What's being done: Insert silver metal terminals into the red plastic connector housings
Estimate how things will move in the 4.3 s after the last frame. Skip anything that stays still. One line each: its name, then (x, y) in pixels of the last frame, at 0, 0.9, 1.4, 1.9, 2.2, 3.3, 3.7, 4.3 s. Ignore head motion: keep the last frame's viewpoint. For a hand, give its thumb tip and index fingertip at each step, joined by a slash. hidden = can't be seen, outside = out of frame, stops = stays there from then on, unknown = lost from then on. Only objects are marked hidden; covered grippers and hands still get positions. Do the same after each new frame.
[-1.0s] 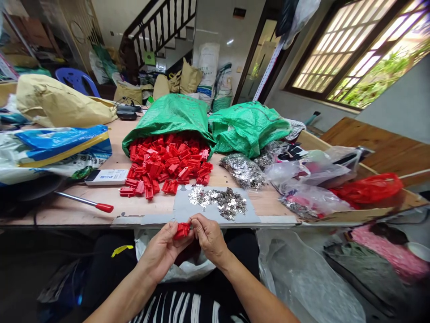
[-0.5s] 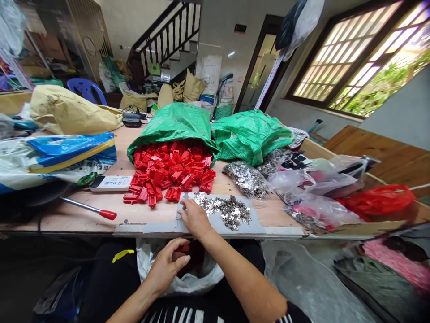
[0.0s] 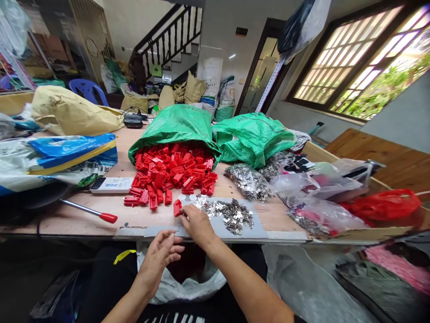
red plastic connector housing: (177, 208) (179, 238) (181, 241) (183, 249) (184, 251) (184, 262) (184, 262) (186, 256)
silver metal terminal: hidden (208, 219) (192, 227) (188, 235) (189, 237) (191, 242) stops
left hand: (175, 233)/(176, 231) (176, 240)/(177, 223) (178, 237)/(182, 225) (182, 240)/(187, 239) (182, 242)/(188, 241) (191, 246)/(192, 246) (191, 244)/(194, 248) (185, 241)/(194, 238)
right hand: (181, 216)/(180, 214) (209, 222)/(210, 223) (199, 228)/(197, 229) (192, 236)/(187, 238) (192, 239)/(188, 242) (196, 243)/(195, 244) stops

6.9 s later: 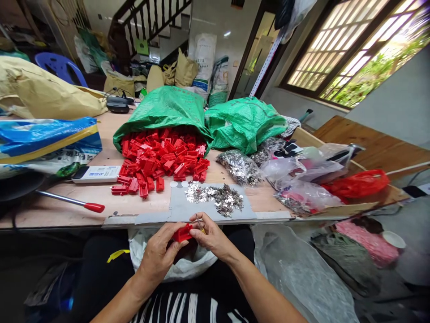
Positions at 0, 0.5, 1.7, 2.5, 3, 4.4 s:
red plastic connector housing: (184, 233) (182, 233) (173, 227) (172, 226) (173, 220) (175, 222)
silver metal terminal: hidden hidden hidden (195, 203) (182, 219) (181, 226)
left hand: (183, 238)/(188, 225) (182, 240)/(186, 226) (170, 228)/(170, 213) (169, 225)/(169, 208) (172, 217)/(173, 203) (178, 221)/(178, 208)
right hand: (190, 229)/(190, 221) (189, 232)/(188, 221) (199, 203)/(197, 201) (196, 206)/(196, 208) (183, 223)/(184, 225) (184, 232)/(178, 231)

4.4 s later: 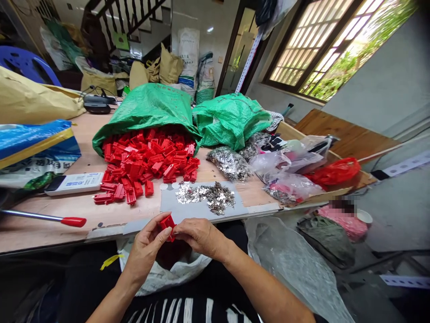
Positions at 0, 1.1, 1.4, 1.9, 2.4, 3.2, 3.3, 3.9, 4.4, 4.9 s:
red plastic connector housing: (167, 227) (174, 235) (172, 233) (173, 230) (171, 224) stops
small yellow-handled screwdriver: hidden hidden hidden hidden (187, 222) (178, 224) (178, 223) (179, 223) (179, 224) hidden
silver metal terminal: (173, 231) (180, 241) hidden hidden hidden hidden hidden hidden hidden hidden
left hand: (170, 227)/(170, 212) (177, 234)/(178, 221) (174, 231)/(175, 219) (173, 232)/(173, 215) (176, 229)/(171, 217) (175, 225)/(176, 211) (175, 225)/(176, 212) (174, 226)/(175, 213) stops
right hand: (177, 237)/(171, 237) (180, 247)/(173, 246) (181, 245)/(174, 243) (180, 246)/(178, 238) (181, 229)/(183, 221) (184, 225)/(179, 225) stops

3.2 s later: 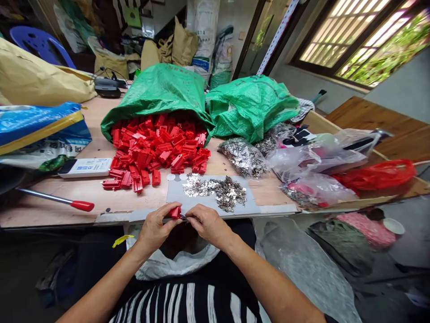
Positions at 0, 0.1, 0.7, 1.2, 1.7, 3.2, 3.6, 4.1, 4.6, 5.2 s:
red plastic connector housing: (175, 213) (175, 212) (175, 212) (176, 213) (175, 215) (170, 229) hidden hidden hidden hidden
red plastic connector housing: (156, 178) (156, 178) (156, 178) (156, 178) (156, 178) (156, 178) (156, 178) (154, 203) (170, 233) (170, 236)
small yellow-handled screwdriver: (183, 217) (184, 216) (184, 216) (184, 217) hidden hidden hidden (164, 206) hidden hidden
left hand: (180, 218)/(182, 205) (180, 218)/(182, 205) (180, 219)/(180, 206) (180, 219)/(182, 206) (180, 220)/(179, 209) (167, 223)/(167, 227) (177, 243)/(176, 226) (154, 222)/(160, 212) (170, 233)/(169, 221) (171, 235)/(169, 223)
right hand: (189, 219)/(185, 218) (189, 218)/(185, 218) (190, 216)/(186, 217) (190, 218)/(186, 219) (189, 218)/(185, 217) (180, 220)/(174, 226) (160, 197)/(153, 185) (160, 212)/(157, 209) (221, 220)/(220, 216) (226, 205)/(227, 206)

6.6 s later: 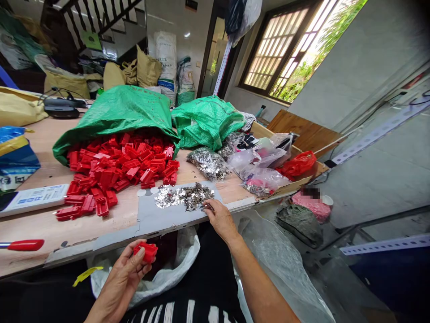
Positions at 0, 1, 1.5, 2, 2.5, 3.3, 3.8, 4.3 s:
right hand: (208, 209)/(203, 205) (206, 204)/(202, 204) (188, 209)/(190, 206) (190, 210)/(190, 208) (195, 207)/(191, 204) (181, 213)/(181, 212) (178, 209)/(178, 209) (282, 169)/(277, 167)

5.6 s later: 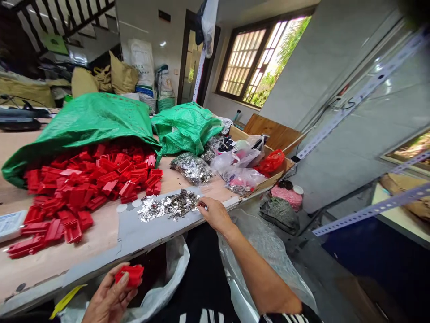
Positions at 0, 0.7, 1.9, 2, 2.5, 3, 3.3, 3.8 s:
red plastic connector housing: (130, 275) (134, 250) (130, 258) (130, 260) (136, 265) (124, 260) (119, 259) (117, 252)
small yellow-handled screwdriver: hidden hidden (158, 237) (158, 238) (156, 246) (148, 249) hidden hidden
silver metal terminal: (198, 205) (190, 204) (143, 247) hidden hidden hidden hidden hidden
left hand: (130, 273)/(125, 264) (137, 254)/(130, 244) (135, 262)/(131, 245) (137, 264)/(134, 246) (142, 270)/(141, 252) (126, 265)/(120, 254) (121, 261)/(114, 251) (116, 254)/(114, 242)
right hand: (200, 207)/(197, 208) (189, 207)/(188, 207) (143, 246)/(149, 243) (141, 251)/(149, 246) (142, 260)/(149, 250) (135, 260)/(139, 248) (147, 216)/(145, 214) (148, 212)/(145, 212)

